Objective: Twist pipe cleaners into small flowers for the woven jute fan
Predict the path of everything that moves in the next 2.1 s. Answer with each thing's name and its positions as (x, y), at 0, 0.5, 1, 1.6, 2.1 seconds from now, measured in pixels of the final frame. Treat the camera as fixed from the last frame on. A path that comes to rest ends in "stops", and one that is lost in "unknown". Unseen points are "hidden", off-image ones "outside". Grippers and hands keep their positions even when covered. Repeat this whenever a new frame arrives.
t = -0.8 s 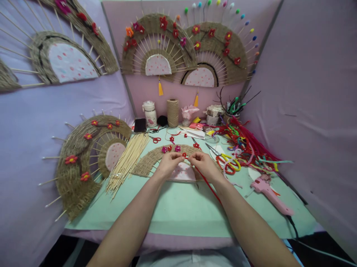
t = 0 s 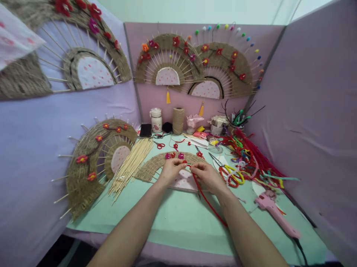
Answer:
red pipe cleaner: (202, 194) (185, 194) (184, 195) (182, 195) (188, 168)

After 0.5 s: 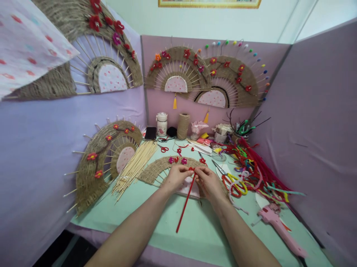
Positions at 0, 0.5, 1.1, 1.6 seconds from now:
red pipe cleaner: (187, 199) (186, 199) (184, 199) (192, 173)

